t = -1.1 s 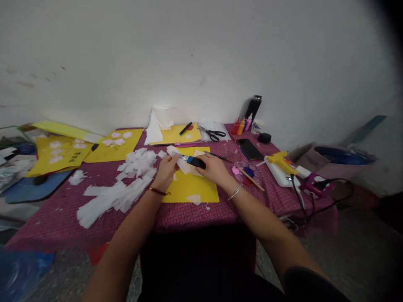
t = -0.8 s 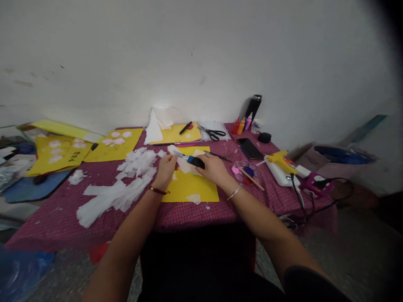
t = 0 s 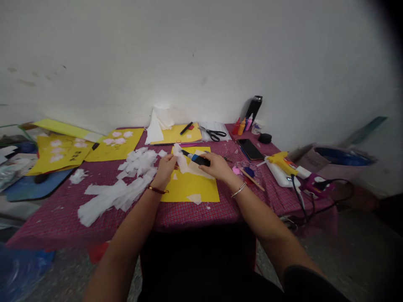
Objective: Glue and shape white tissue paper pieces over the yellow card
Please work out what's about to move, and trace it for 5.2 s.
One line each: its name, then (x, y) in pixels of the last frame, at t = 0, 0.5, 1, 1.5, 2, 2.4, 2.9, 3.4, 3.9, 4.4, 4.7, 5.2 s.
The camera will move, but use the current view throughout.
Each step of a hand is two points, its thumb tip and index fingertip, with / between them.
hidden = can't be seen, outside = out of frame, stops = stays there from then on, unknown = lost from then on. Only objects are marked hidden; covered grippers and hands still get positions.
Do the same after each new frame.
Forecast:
left hand: (178, 159)/(179, 161) (178, 151)/(177, 154) (174, 151)/(173, 161) (174, 149)/(172, 160) (175, 151)/(172, 157) (177, 152)/(173, 157) (180, 155)/(174, 159) (177, 158)/(172, 161) (177, 159)/(171, 161) (175, 156)/(169, 155) (176, 158)/(171, 153) (181, 163)/(177, 156)

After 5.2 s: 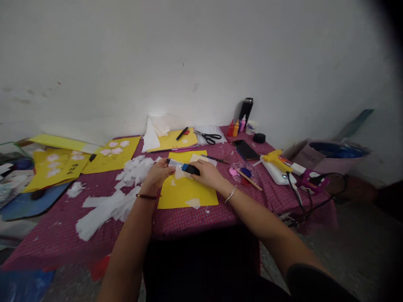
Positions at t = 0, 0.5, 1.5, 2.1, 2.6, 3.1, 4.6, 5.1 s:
blue and black utility knife: (188, 168) (194, 167) (206, 154) (208, 154) (209, 159) (215, 142) (222, 156) (222, 156)
white tissue paper sheet: (188, 172) (192, 174) (200, 169) (200, 169) (200, 169) (200, 169) (186, 169) (190, 169)
white tissue paper strip: hidden (176, 172) (175, 169) (124, 167) (94, 186) hidden hidden hidden
left hand: (177, 169)/(174, 162) (178, 172)/(170, 171) (172, 167)/(166, 167) (121, 159)/(117, 159) (88, 181)/(76, 179) unknown
right hand: (192, 175)/(189, 165) (199, 173)/(193, 164) (210, 161)/(206, 152) (210, 160)/(207, 151) (208, 163)/(205, 152) (214, 149)/(214, 138) (185, 156)/(188, 158) (190, 154)/(192, 155)

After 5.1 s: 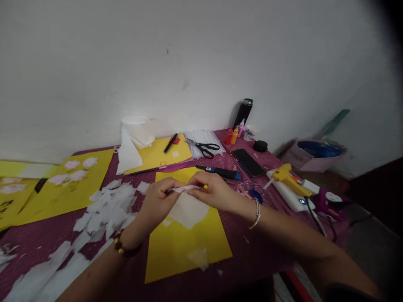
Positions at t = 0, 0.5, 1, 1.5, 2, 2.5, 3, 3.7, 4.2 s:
white tissue paper sheet: (188, 207) (187, 255) (178, 218) (186, 209) (194, 205) (195, 209) stops
left hand: (181, 190)/(185, 192) (185, 226)/(185, 231) (186, 188)/(184, 195) (190, 179)/(189, 183) (188, 178)/(184, 180) (195, 181)/(191, 188) (193, 184)/(193, 188) (192, 180)/(196, 191) (195, 183)/(197, 184)
right hand: (189, 191)/(191, 191) (201, 231)/(197, 220) (187, 189)/(192, 191) (193, 183)/(194, 185) (197, 179)/(198, 181) (198, 181)/(192, 182) (198, 180)/(192, 181) (197, 180)/(192, 181) (198, 179)/(195, 183)

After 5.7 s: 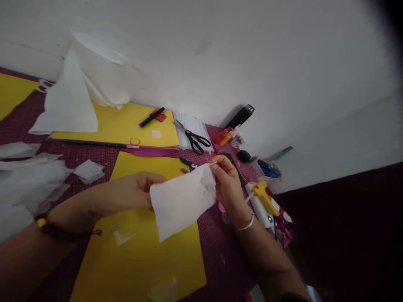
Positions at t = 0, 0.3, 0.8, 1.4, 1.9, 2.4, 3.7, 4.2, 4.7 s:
white tissue paper sheet: (183, 200) (187, 189) (182, 175) (174, 223) (173, 222) (174, 214) (174, 189) (173, 185) (173, 183)
wooden stick: hidden hidden hidden hidden hidden hidden hidden (251, 221) (240, 214)
left hand: (170, 205)/(169, 204) (163, 163)/(165, 181) (165, 170)/(167, 172) (183, 184)/(184, 187) (185, 186)/(184, 191) (172, 186)/(174, 176) (184, 199)/(188, 190) unknown
right hand: (210, 165)/(212, 165) (213, 162)/(216, 162) (203, 169)/(204, 170) (204, 172)/(202, 170) (189, 185)/(194, 186) (196, 186)/(194, 191) (191, 197)/(194, 196) (264, 173)/(261, 169) (238, 220)/(240, 221)

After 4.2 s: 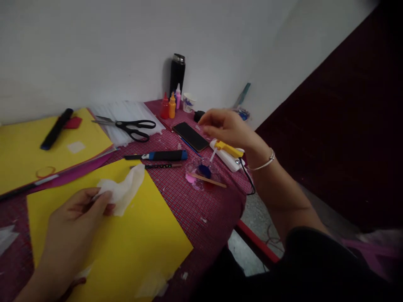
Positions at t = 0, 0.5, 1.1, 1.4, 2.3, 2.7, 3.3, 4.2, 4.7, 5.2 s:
white tissue paper sheet: (114, 196) (124, 189) (124, 208) (123, 219) (137, 218) (135, 220) (135, 220) (140, 222) stops
wooden stick: (208, 180) (205, 177) (194, 187) (121, 159) (140, 170) (137, 172) (142, 173) stops
right hand: (203, 129)/(199, 127) (209, 181)/(211, 181) (189, 172)/(179, 169) (139, 165)/(140, 162) (149, 169)/(139, 177) (148, 170)/(138, 177) (138, 185)/(132, 186) stops

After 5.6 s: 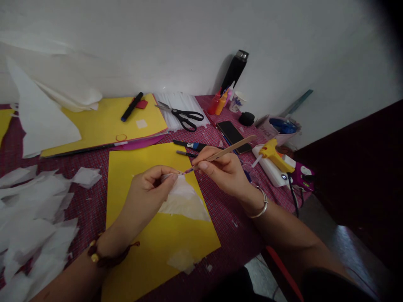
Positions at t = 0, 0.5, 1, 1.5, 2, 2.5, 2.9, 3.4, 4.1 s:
white tissue paper sheet: (184, 200) (183, 207) (180, 211) stops

